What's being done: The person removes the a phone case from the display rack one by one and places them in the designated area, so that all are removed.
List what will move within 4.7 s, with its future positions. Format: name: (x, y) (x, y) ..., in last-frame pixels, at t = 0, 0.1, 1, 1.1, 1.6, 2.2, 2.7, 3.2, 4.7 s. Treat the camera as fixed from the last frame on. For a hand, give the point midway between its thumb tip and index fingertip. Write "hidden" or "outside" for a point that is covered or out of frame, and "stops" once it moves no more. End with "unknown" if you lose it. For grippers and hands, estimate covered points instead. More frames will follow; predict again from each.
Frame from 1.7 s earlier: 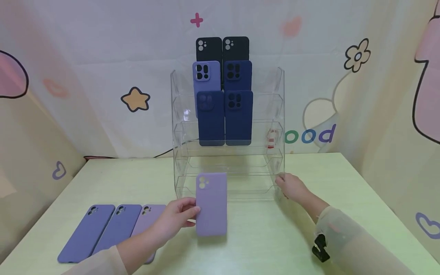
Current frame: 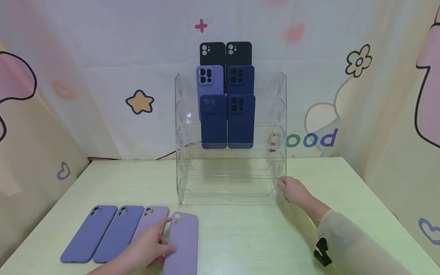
lilac pink phone case: (182, 244) (182, 245) (186, 244) (186, 244) (179, 238) (175, 236) stops
navy blue phone case: (214, 121) (214, 121) (214, 121) (214, 121) (214, 121) (214, 121) (214, 121) (214, 121) (212, 139)
left hand: (180, 227) (180, 227) (198, 256) (197, 256) (186, 249) (191, 225) (198, 163) (205, 133) (207, 142)

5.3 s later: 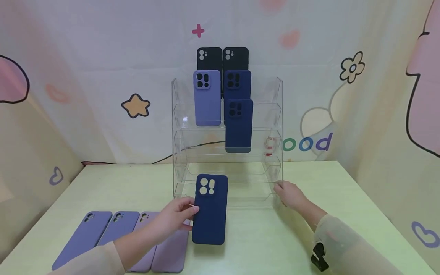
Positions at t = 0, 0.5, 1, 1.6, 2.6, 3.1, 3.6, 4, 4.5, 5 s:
navy blue phone case: (210, 209) (207, 233) (205, 241) (206, 243) (201, 242) stops
left hand: (205, 202) (202, 224) (203, 225) (214, 233) (209, 225) (197, 183) (185, 170) (189, 196) (191, 197) (182, 180)
right hand: (274, 182) (275, 186) (274, 185) (274, 185) (275, 186) (275, 186) (275, 186) (272, 182) (267, 139) (251, 130)

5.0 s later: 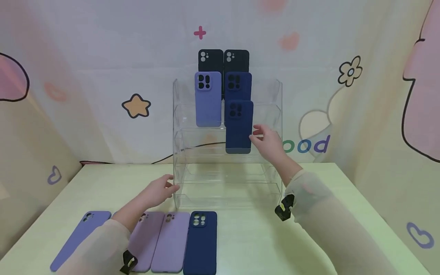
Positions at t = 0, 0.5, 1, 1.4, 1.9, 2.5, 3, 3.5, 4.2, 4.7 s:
navy blue phone case: (239, 127) (237, 127) (245, 123) (251, 140) (252, 156) (247, 190) (245, 223) (243, 242) (235, 241) (235, 244)
right hand: (251, 132) (248, 134) (255, 133) (260, 149) (261, 162) (259, 192) (256, 224) (255, 240) (248, 241) (250, 222)

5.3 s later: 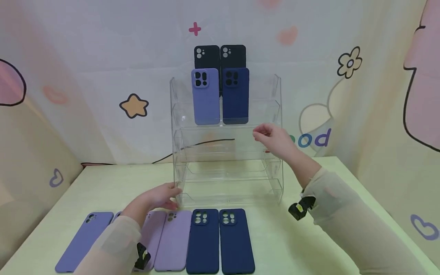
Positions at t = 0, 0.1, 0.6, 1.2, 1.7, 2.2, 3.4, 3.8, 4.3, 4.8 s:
navy blue phone case: (236, 95) (236, 95) (236, 96) (237, 87) (243, 121) (251, 149) (265, 217) (270, 234) (268, 239) (267, 240)
right hand: (254, 134) (253, 126) (247, 104) (247, 99) (255, 128) (263, 155) (275, 217) (280, 229) (278, 234) (272, 214)

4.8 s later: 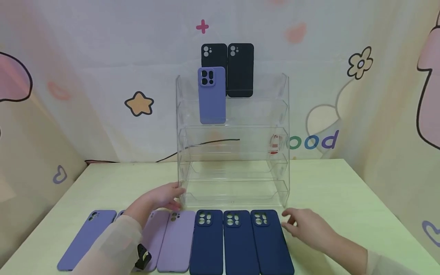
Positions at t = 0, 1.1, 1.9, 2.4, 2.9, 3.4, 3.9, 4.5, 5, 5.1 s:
periwinkle phone case with large camera cutout: (212, 95) (212, 95) (210, 97) (218, 84) (233, 110) (250, 140) (268, 188) (307, 234) (300, 240) (297, 239)
right hand: (278, 217) (239, 123) (225, 105) (231, 99) (244, 121) (260, 148) (278, 190) (314, 231) (307, 235) (305, 235)

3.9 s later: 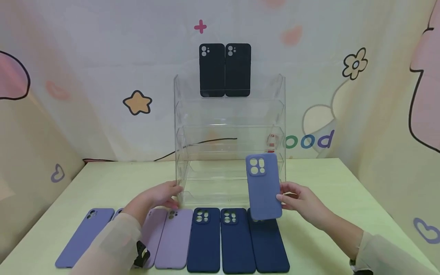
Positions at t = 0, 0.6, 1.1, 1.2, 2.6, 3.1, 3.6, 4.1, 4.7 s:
lilac pink phone case: (174, 238) (174, 238) (172, 238) (170, 237) (153, 239) stops
navy blue phone case: (203, 239) (203, 239) (202, 238) (200, 238) (177, 238) stops
navy blue phone case: (237, 240) (237, 240) (234, 239) (232, 237) (208, 238) stops
navy blue phone case: (268, 241) (268, 241) (264, 238) (263, 237) (240, 238) stops
periwinkle phone case with large camera cutout: (264, 186) (302, 231) (295, 237) (293, 236) hidden (270, 237) stops
black phone case: (238, 70) (238, 70) (238, 70) (238, 70) (238, 70) (238, 70) (238, 70) (238, 70) (244, 57)
lilac pink phone case: (149, 238) (149, 238) (148, 238) (147, 237) (120, 213) stops
periwinkle phone case: (118, 212) (118, 212) (117, 213) (116, 214) (87, 240) stops
periwinkle phone case: (85, 238) (85, 238) (85, 237) (83, 237) (57, 241) stops
right hand: (274, 188) (309, 228) (302, 232) (300, 232) unknown

